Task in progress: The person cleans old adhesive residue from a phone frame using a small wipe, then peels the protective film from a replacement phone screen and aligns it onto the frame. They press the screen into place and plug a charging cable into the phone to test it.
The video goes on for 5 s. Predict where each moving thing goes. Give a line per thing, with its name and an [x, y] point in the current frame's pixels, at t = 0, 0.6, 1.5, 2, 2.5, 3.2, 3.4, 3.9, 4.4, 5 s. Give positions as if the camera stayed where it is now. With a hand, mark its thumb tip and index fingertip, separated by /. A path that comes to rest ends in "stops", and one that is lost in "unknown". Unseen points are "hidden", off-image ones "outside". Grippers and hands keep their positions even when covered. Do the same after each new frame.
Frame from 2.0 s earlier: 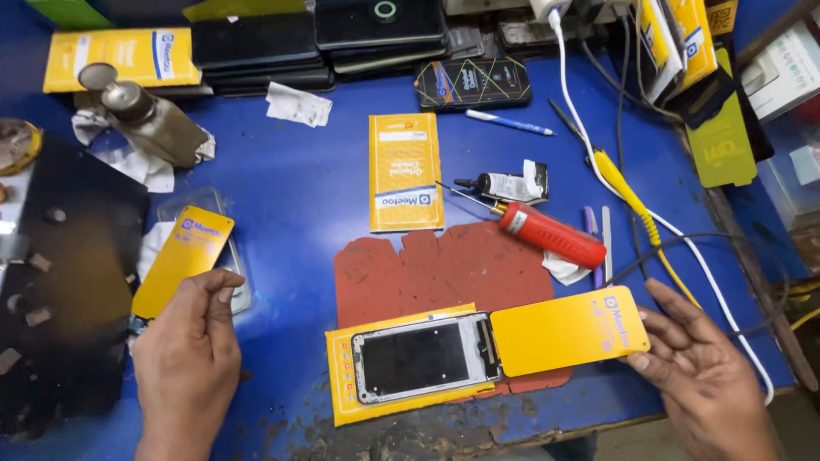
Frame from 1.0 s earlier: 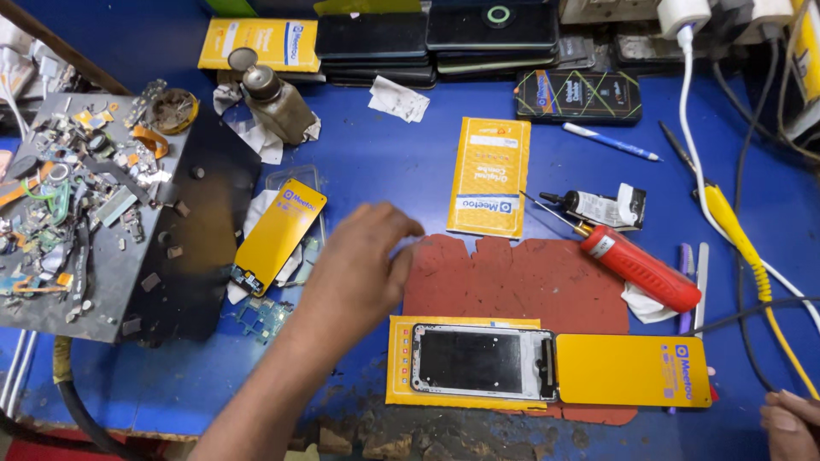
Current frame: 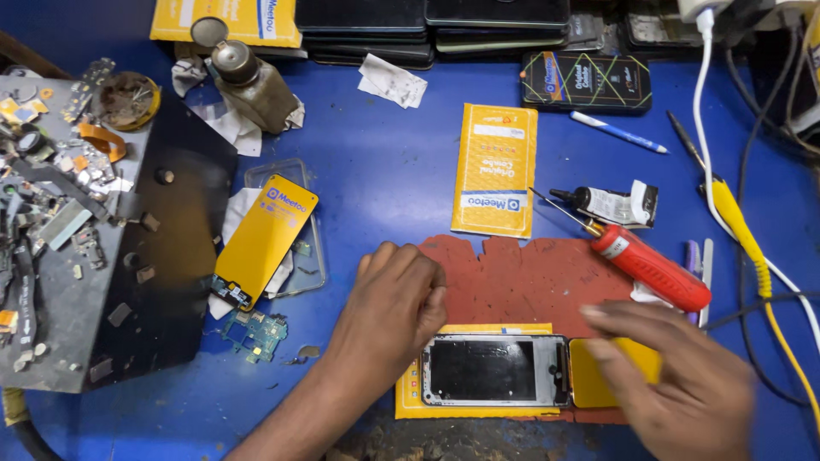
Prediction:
left hand: [439, 298]/[432, 290] [473, 350]/[462, 341] [446, 342]/[441, 325] [462, 353]/[457, 331] [466, 364]/[467, 353] [440, 344]/[443, 341] [428, 342]/[431, 337] [429, 355]/[431, 326] [439, 370]/[430, 344] [412, 355]/[419, 337]
right hand: [597, 341]/[603, 311] [502, 350]/[493, 330] [512, 332]/[501, 328] [503, 343]/[494, 334] [488, 358]/[478, 339] [547, 338]/[536, 321] [541, 342]/[534, 326] [530, 341]/[521, 322] [477, 378]/[465, 356] [485, 361]/[480, 353]

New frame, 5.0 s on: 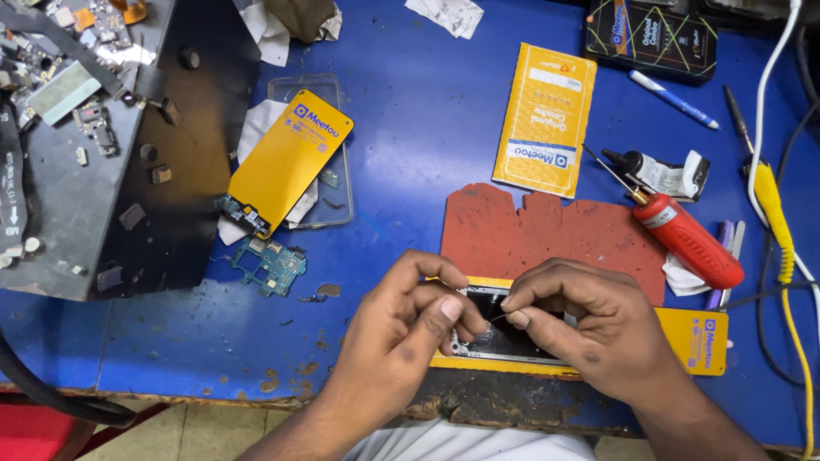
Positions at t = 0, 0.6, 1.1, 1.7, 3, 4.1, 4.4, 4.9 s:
left hand: [454, 301]/[460, 284] [428, 383]/[435, 348] [438, 390]/[443, 351] [444, 390]/[451, 347] [456, 387]/[459, 332] stops
right hand: [522, 316]/[518, 307] [483, 324]/[465, 312] [481, 320]/[461, 310] [480, 323]/[460, 312] [514, 343]/[481, 311] [510, 345]/[474, 312] [510, 345]/[472, 311] [515, 353]/[470, 314]

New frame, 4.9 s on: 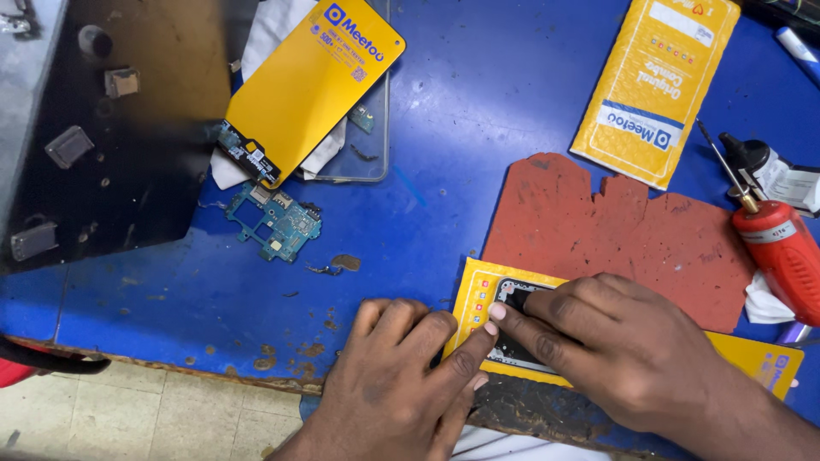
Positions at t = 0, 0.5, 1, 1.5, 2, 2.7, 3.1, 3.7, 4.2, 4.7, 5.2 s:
small white wipe: [766, 302] [766, 302] [766, 302] [766, 302] outside [611, 291] [682, 403] [494, 357] [497, 358] [604, 335] [714, 262]
left hand: [476, 392]/[485, 336] [470, 391]/[489, 337] [438, 372]/[461, 341] [361, 332]/[389, 324] [410, 326]/[418, 320] [622, 290]/[612, 270] [598, 344]/[594, 336] [471, 368]/[513, 255] [476, 367]/[512, 249] [487, 379]/[514, 257] [394, 315]/[437, 284]
right hand: [549, 366]/[503, 313] [576, 334]/[543, 296] [762, 334]/[761, 325] outside outside [612, 328]/[645, 258] [681, 416]/[699, 400] [503, 388]/[496, 360] [505, 388]/[497, 358] [607, 346]/[610, 329] outside

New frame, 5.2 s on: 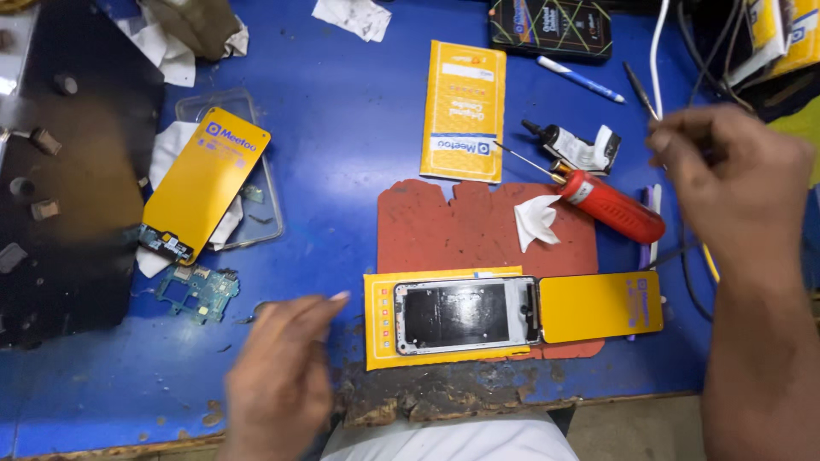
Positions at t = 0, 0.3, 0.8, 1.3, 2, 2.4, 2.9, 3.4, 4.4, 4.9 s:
black and white glue tube: [579, 147] [573, 146] [741, 211] [518, 395] [504, 307] [455, 303] [450, 306] [450, 309] [450, 321] [452, 328]
small black glue cap: [532, 128] [522, 149] hidden hidden hidden hidden hidden hidden hidden hidden
left hand: [316, 336]/[334, 296] [255, 348]/[273, 311] [298, 325]/[295, 307] [470, 425]/[462, 385] [385, 379]/[376, 359] [403, 370]/[398, 347] stops
right hand: [639, 143]/[649, 127] [590, 151]/[595, 120] [752, 194]/[727, 146] [505, 416]/[513, 365] [495, 324]/[508, 283] [452, 320]/[456, 279] [443, 323]/[451, 280] [445, 326]/[451, 281] [445, 335]/[450, 293] [444, 343]/[447, 299]

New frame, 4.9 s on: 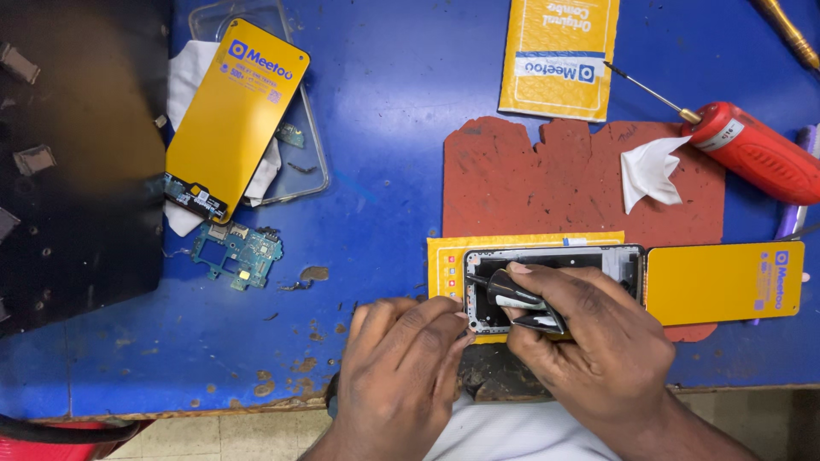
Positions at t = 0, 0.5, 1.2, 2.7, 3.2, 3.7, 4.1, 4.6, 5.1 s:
black and white glue tube: [525, 302] [525, 305] [524, 316] [525, 341] [527, 345] [527, 346] stops
small black glue cap: hidden hidden hidden hidden [459, 342] [457, 327] stops
left hand: [460, 343]/[460, 319] [458, 344]/[456, 319] [460, 343]/[458, 320] [449, 338]/[434, 324] [470, 354]/[466, 327] [468, 331]/[469, 320] [467, 326]/[469, 318] [471, 332]/[469, 322] [471, 331]/[473, 322]
right hand: [514, 317]/[525, 269] [512, 321]/[524, 271] [519, 325]/[528, 282] [516, 347]/[526, 307] [520, 357]/[526, 313] [524, 356]/[528, 311] [527, 357]/[529, 315] [534, 364]/[531, 318] [535, 361]/[530, 316]

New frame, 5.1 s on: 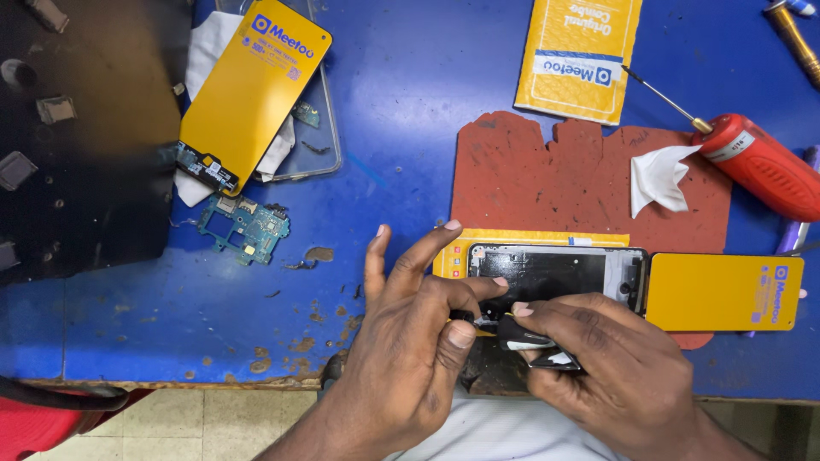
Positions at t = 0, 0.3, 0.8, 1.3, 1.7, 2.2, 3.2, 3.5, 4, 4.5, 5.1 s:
black and white glue tube: [532, 342] [534, 342] [535, 341] [538, 341] [546, 339] [560, 335] [618, 338] [641, 340] [667, 339] [713, 348] [543, 285]
left hand: [472, 318]/[473, 311] [471, 318]/[474, 309] [473, 317]/[472, 311] [471, 317]/[474, 309] [470, 315]/[474, 308] [473, 315]/[476, 304] [467, 316]/[474, 304] [460, 317]/[466, 307] [457, 315]/[457, 312] [464, 320]/[465, 312] [484, 342]/[481, 322]
right hand: [532, 355]/[531, 309] [537, 354]/[533, 308] [536, 355]/[535, 309] [539, 356]/[538, 307] [549, 354]/[543, 306] [570, 354]/[555, 306] [638, 367]/[617, 315] [663, 371]/[635, 314] [689, 371]/[663, 312] [706, 366]/[688, 305] [528, 294]/[546, 250]

